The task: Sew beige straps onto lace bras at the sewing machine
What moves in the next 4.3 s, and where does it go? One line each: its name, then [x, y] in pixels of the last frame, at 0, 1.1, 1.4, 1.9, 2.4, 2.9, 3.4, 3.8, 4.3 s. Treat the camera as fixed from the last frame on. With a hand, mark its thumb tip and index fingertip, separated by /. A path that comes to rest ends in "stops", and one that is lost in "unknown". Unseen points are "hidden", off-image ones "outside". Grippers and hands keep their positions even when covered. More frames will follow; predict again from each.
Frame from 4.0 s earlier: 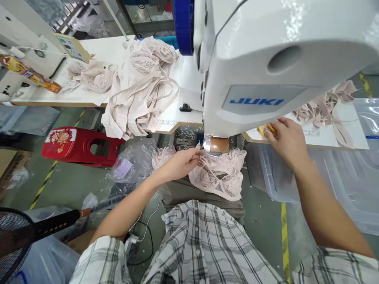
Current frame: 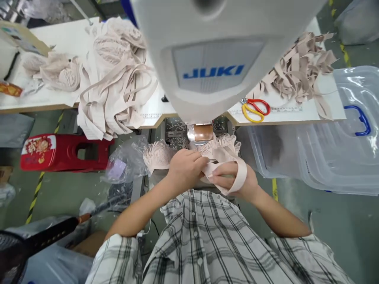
beige lace bra: [221, 160] [212, 172] [217, 172] [227, 172] [240, 171] [229, 170] [222, 169] [207, 176] [211, 171]
beige strap: hidden hidden hidden hidden hidden [297, 87] [259, 144] [226, 161] [215, 161]
right hand: [211, 179]/[209, 185] [224, 163]/[222, 156] unknown

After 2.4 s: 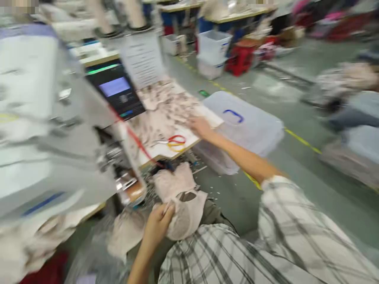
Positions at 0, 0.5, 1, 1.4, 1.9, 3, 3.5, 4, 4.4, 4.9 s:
beige lace bra: [181, 201] [170, 208] [158, 215] [151, 231] [153, 222] [142, 224] [139, 219] [138, 218] [134, 217] [139, 216]
beige strap: hidden [183, 124] [174, 175] [158, 205] [153, 211] [135, 189] [130, 195] [130, 193] hidden hidden
left hand: [174, 207]/[167, 222] [164, 207]/[158, 223] [149, 212]/[148, 227] [158, 219]/[157, 233] [151, 215]/[147, 233] [131, 217]/[140, 204] [125, 209]/[134, 197] [124, 202]/[134, 193] stops
right hand: [181, 129]/[180, 124] [181, 129]/[184, 128] [169, 185]/[174, 182] [156, 200]/[154, 192] [147, 204]/[151, 209] [130, 185]/[134, 187] unknown

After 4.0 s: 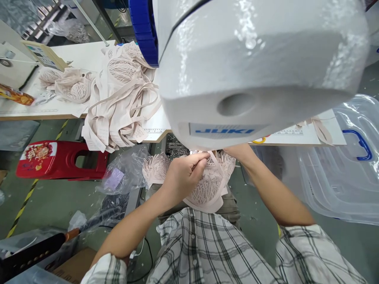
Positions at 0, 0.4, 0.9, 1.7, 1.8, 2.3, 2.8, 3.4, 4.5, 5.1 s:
beige lace bra: [210, 183] [208, 180] [209, 182] [214, 173] [215, 174] [216, 173] [219, 172] [220, 170] [207, 171] [213, 171]
left hand: [203, 159]/[211, 156] [203, 156]/[210, 155] [203, 156]/[210, 156] [196, 162]/[202, 159] [197, 163]/[203, 160] [196, 165]/[198, 155] [215, 172]/[211, 154] [212, 169]/[211, 152] [189, 153]/[188, 155] [193, 161]/[189, 158]
right hand: [202, 136]/[211, 137] [205, 132]/[219, 137] [209, 134]/[217, 137] [207, 132]/[206, 132] [208, 132]/[207, 132] [210, 131]/[209, 133] [209, 132]/[213, 137] [208, 130]/[211, 131] [215, 155]/[218, 153] [214, 157]/[218, 153]

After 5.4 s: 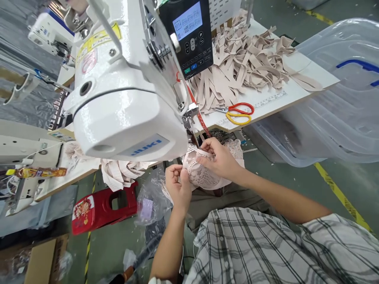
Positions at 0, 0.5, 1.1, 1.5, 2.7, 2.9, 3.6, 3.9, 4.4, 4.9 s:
beige lace bra: [206, 168] [226, 192] [221, 200] [221, 184] [211, 180] [215, 176] [212, 186] [198, 190] [203, 182] [201, 185]
beige strap: hidden [197, 155] [152, 188] [144, 191] hidden hidden hidden [258, 153] [204, 207] [205, 195]
left hand: [182, 168]/[182, 167] [201, 182]/[206, 181] [110, 167]/[112, 178] [101, 181]/[104, 183] [213, 190]/[226, 195] [195, 189]/[208, 179] [209, 205]/[207, 203] [163, 181]/[162, 184] [199, 186]/[201, 181] [202, 181]/[201, 174]
right hand: [196, 158]/[201, 149] [214, 179]/[213, 178] [243, 203]/[243, 206] [250, 179]/[251, 177] [205, 163]/[209, 168] [198, 182]/[202, 182] [213, 207]/[204, 207] [325, 104]/[312, 115] [207, 190]/[204, 191] [204, 180]/[202, 182]

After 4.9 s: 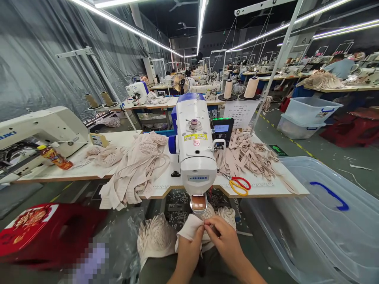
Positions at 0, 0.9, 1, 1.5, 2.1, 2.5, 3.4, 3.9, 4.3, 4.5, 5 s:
beige lace bra: [201, 229] [202, 222] [202, 221] [205, 221] [206, 220] [206, 220] [205, 220] [192, 220] [195, 211] stops
beige strap: [203, 241] [210, 231] [210, 230] [215, 230] [218, 231] [218, 226] [216, 225] [211, 214] [206, 202] stops
left hand: [205, 224]/[202, 221] [207, 229]/[208, 231] [205, 227]/[206, 230] [210, 230]/[210, 229] [211, 226]/[212, 230] [211, 227]/[212, 230] [211, 228]/[209, 228] [167, 217]/[177, 197] [196, 226]/[199, 211] [196, 223]/[200, 212] [197, 219]/[202, 205]
right hand: [206, 224]/[203, 227] [210, 233]/[210, 235] [211, 230]/[209, 233] [216, 230]/[217, 230] [214, 227]/[214, 231] [215, 228]/[215, 232] [214, 227]/[214, 231] [206, 221]/[203, 224] [205, 203]/[212, 205] [205, 202]/[213, 205] [204, 200]/[202, 203]

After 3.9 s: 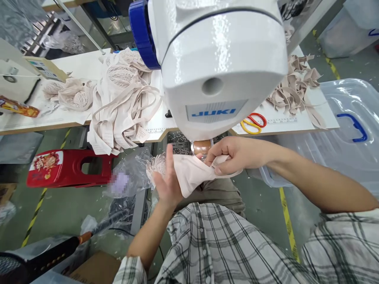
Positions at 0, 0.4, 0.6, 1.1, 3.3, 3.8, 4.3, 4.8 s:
beige lace bra: [194, 171] [196, 157] [199, 155] [198, 155] [198, 154] [196, 155] [197, 155] [215, 166]
beige strap: [221, 164] [211, 147] [212, 146] [210, 145] hidden hidden hidden [228, 160]
left hand: [158, 173]/[172, 144] [198, 171]/[202, 156] [198, 167]/[202, 157] [199, 164]/[205, 149] [203, 160]/[200, 146] [201, 160]/[198, 146] [203, 161]/[194, 144] [230, 200]/[219, 168]
right hand: [214, 174]/[208, 175] [210, 148]/[221, 151] [211, 147]/[222, 151] [209, 145]/[206, 148] unknown

